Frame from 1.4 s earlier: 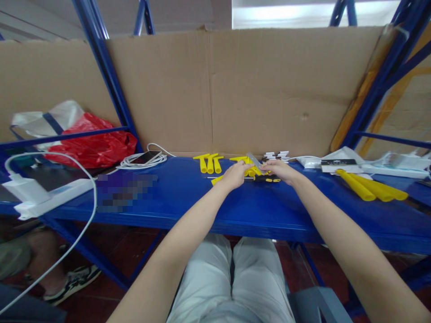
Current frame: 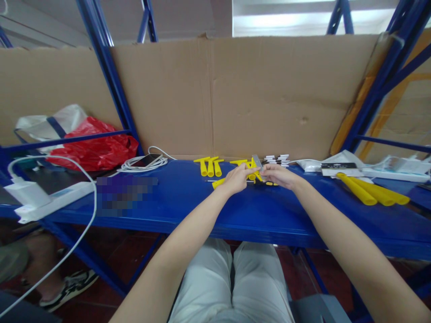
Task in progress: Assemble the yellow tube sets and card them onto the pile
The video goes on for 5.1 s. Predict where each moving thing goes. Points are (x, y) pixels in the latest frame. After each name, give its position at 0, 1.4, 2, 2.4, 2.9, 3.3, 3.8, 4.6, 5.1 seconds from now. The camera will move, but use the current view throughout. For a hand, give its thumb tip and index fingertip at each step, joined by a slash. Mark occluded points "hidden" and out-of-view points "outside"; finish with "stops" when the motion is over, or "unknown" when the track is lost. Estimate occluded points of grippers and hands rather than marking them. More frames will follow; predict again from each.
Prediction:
metal scraper blade: (257, 162) (267, 175) (259, 170) stops
yellow plastic clamp plate: hidden hidden (271, 172) (271, 172) (271, 172) (272, 172) (277, 169) (280, 168) (286, 167)
right hand: (258, 174)/(264, 173) (258, 165)/(264, 169) (280, 169)/(279, 171) (273, 176)/(276, 179) (275, 177)/(276, 179) (282, 177)/(280, 180) (284, 169)/(283, 170) (285, 163)/(284, 165) (290, 158)/(288, 159)

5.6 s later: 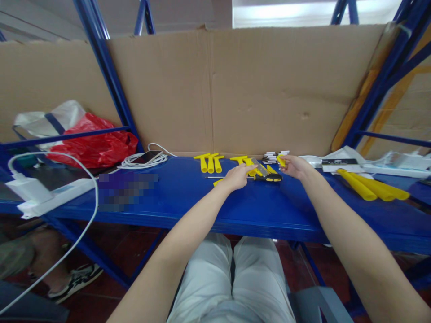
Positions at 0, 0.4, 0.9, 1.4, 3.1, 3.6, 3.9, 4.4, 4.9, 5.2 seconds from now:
yellow plastic clamp plate: (277, 162) (269, 162) (261, 168) (261, 168) (260, 167) (260, 168) (260, 169) (260, 171) (261, 172) (264, 175)
left hand: (244, 174)/(256, 164) (246, 176)/(255, 163) (247, 177)/(253, 161) (248, 177)/(255, 160) (246, 174)/(257, 166) (245, 175)/(257, 168) (246, 177)/(257, 170) (246, 177)/(257, 170) (247, 178)/(258, 171) (249, 179)/(260, 173)

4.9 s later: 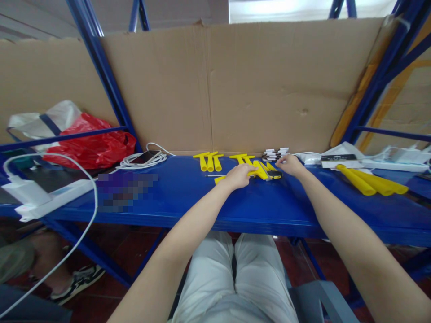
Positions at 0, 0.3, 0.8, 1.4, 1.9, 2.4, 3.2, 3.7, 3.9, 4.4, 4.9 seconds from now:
yellow T-shaped scraper handle: (240, 175) (243, 175) (243, 175) (242, 175) (242, 174) (237, 173) (237, 174) (232, 172) (234, 174) stops
yellow plastic clamp plate: (261, 170) (264, 172) (263, 173) (263, 173) (263, 172) (257, 164) (255, 165) (243, 149) (244, 152) (246, 156) (247, 156)
left hand: (247, 176)/(257, 169) (249, 176)/(260, 171) (250, 176)/(261, 171) (248, 175)/(261, 172) (249, 174)/(262, 171) (245, 171)/(255, 165) (243, 173)/(250, 160) (242, 163)/(246, 157) (246, 166)/(247, 162) (248, 170)/(246, 165) (250, 170)/(247, 165)
right hand: (276, 164)/(275, 166) (262, 161)/(262, 163) (261, 164)/(261, 166) (261, 162)/(260, 161) (260, 162)/(260, 157) (259, 165)/(257, 157) (254, 160)/(255, 157) (287, 167)/(287, 169) stops

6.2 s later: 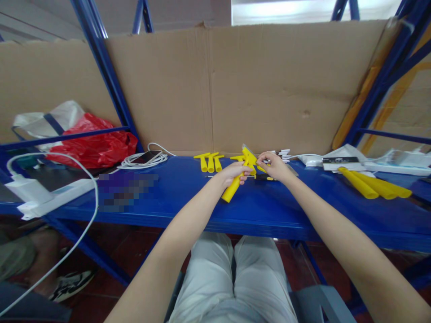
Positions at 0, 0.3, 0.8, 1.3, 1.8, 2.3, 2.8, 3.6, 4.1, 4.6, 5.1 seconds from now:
yellow plastic clamp plate: (250, 158) (250, 158) (250, 157) (250, 158) (250, 157) (249, 156) (243, 154) (231, 155) stops
black and yellow screwdriver: (265, 178) (265, 178) (265, 178) (265, 178) (265, 178) (265, 178) (265, 177) (270, 164) (283, 153) (288, 154) (300, 151)
left hand: (252, 171)/(251, 167) (254, 171)/(251, 167) (254, 171)/(251, 167) (254, 171)/(252, 166) (254, 171)/(251, 166) (254, 169)/(250, 164) (250, 165)/(244, 162) (239, 164)/(236, 162) stops
right hand: (258, 162)/(259, 164) (257, 162)/(258, 163) (257, 162)/(259, 162) (257, 161)/(258, 156) (256, 161)/(256, 157) (255, 160)/(255, 157) (259, 169)/(261, 160) (278, 167)/(278, 161) (291, 141)/(295, 147) (299, 138)/(297, 144) (317, 140)/(317, 141)

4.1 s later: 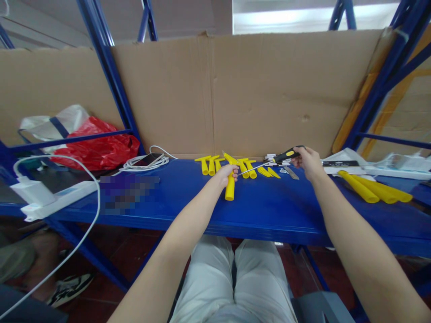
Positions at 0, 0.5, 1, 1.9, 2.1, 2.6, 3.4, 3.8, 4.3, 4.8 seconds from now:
black and yellow screwdriver: (283, 157) (288, 157) (300, 154) (304, 152) (304, 152) (304, 152) (304, 151) (302, 150) (301, 150) (297, 151)
right hand: (292, 145)/(295, 150) (299, 142)/(297, 147) (317, 144)/(317, 145) (326, 142)/(324, 145) (326, 142)/(325, 145) (326, 142)/(325, 145) (325, 142)/(325, 145) (325, 141)/(325, 144) (322, 136)/(320, 144) (321, 143)/(307, 146)

